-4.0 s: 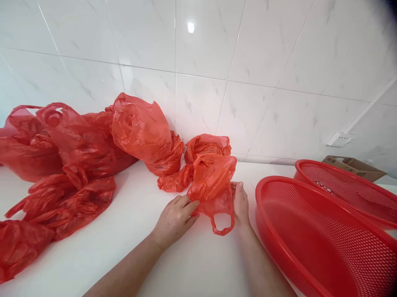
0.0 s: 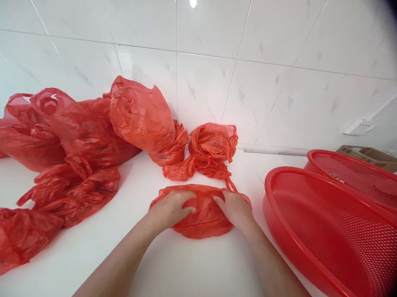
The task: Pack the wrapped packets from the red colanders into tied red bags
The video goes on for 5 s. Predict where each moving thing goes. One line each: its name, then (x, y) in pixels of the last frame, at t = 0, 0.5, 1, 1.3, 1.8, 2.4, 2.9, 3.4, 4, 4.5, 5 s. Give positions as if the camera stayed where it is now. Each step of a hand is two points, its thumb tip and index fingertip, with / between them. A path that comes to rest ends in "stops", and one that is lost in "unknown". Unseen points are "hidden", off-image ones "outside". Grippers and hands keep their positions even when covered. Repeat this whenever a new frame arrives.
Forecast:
red plastic bag with handles: (200, 212) (202, 206) (201, 201) (199, 200) (197, 201) (193, 213) (201, 206) (200, 205) (197, 202) stops
right hand: (217, 195)/(219, 200) (220, 190)/(225, 201) (225, 187)/(225, 192) (221, 190)/(219, 184) (213, 197)/(213, 183) (201, 221)/(198, 219) (206, 204)/(205, 187) (227, 186)/(225, 179) (241, 177)/(228, 177) (249, 180)/(238, 182) (246, 179)/(238, 178)

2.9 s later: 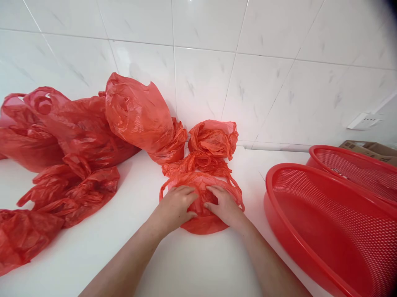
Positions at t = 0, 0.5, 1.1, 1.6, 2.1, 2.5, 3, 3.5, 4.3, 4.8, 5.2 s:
red plastic bag with handles: (202, 205) (200, 203) (198, 200) stops
red plastic colander: (333, 231) (333, 231) (333, 231) (333, 231) (333, 231) (333, 231) (333, 231) (358, 243) (333, 221) (319, 209) (279, 168)
left hand: (195, 209)/(199, 204) (179, 182)/(181, 178) (169, 175)/(172, 177) (165, 173)/(171, 176) (166, 175)/(172, 175) (170, 185)/(174, 174) (169, 180)/(173, 173) stops
right hand: (206, 203)/(206, 186) (227, 185)/(225, 178) (242, 175)/(229, 175) (250, 178)/(239, 179) (247, 177)/(239, 175) (247, 178)/(241, 174) (260, 248)/(251, 235) outside unknown

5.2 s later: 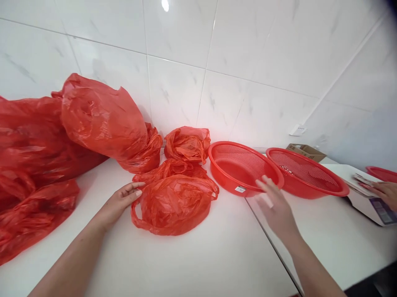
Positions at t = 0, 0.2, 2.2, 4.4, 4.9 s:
red plastic colander: (244, 168) (294, 163) stops
red plastic colander: (306, 173) (305, 171) (357, 260) (297, 211) (297, 211)
left hand: (143, 190)/(146, 183) (142, 185)/(145, 180) (230, 195)/(232, 187) (131, 194)/(130, 185) (131, 194)/(130, 186)
right hand: (260, 195)/(259, 180) (294, 175)/(306, 169) outside/(310, 280) unknown

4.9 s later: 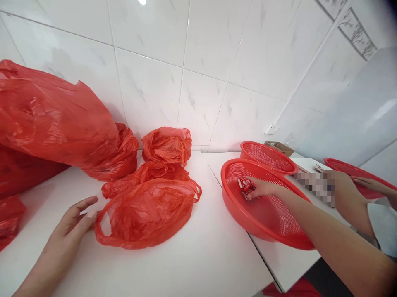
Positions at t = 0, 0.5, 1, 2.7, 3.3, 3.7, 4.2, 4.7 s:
bunch of red and white wrapped packets: hidden (241, 189) (248, 175) (150, 216) stops
red and yellow wrapped packet: hidden hidden (232, 189) (232, 189) (236, 178) (239, 168) (146, 210) (135, 224)

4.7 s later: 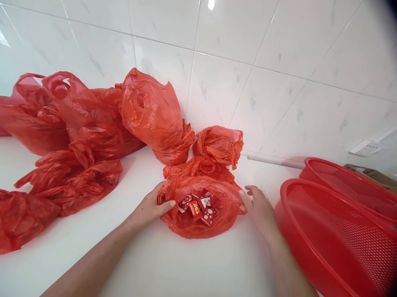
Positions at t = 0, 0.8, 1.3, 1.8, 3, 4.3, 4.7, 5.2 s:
red plastic bag with handles: (200, 207) (201, 206) (212, 207) (208, 205) (214, 193) (208, 191) (214, 201) (212, 202)
left hand: (176, 200)/(175, 184) (177, 200)/(175, 183) (176, 200)/(175, 184) (174, 196)/(174, 183) (189, 208)/(185, 185) (188, 186)/(187, 177) (190, 190)/(190, 180) (185, 189)/(186, 175)
right hand: (241, 193)/(244, 192) (255, 192)/(246, 203) (274, 192)/(268, 193) (252, 194)/(247, 193) (248, 212)/(237, 188) (247, 194)/(243, 183) (243, 194)/(242, 191) (254, 199)/(248, 182)

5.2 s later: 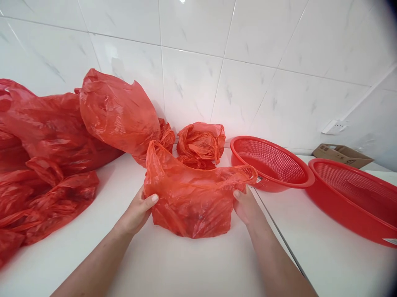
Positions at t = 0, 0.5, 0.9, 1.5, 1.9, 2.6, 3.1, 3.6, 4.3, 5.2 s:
red plastic bag with handles: (193, 200) (198, 210) (195, 213) (202, 231) (201, 233) (202, 227) (202, 229) (206, 233) (202, 217) (201, 203)
left hand: (162, 193)/(166, 177) (171, 192)/(177, 189) (167, 190)/(178, 189) (190, 195)/(187, 204) unknown
right hand: (232, 191)/(228, 175) (233, 180)/(224, 180) (226, 184)/(223, 185) (201, 199)/(194, 189) (202, 194)/(202, 209) (224, 189)/(203, 205) (201, 204)/(199, 194) (205, 203)/(201, 197) (232, 187)/(232, 183) (218, 192)/(208, 192)

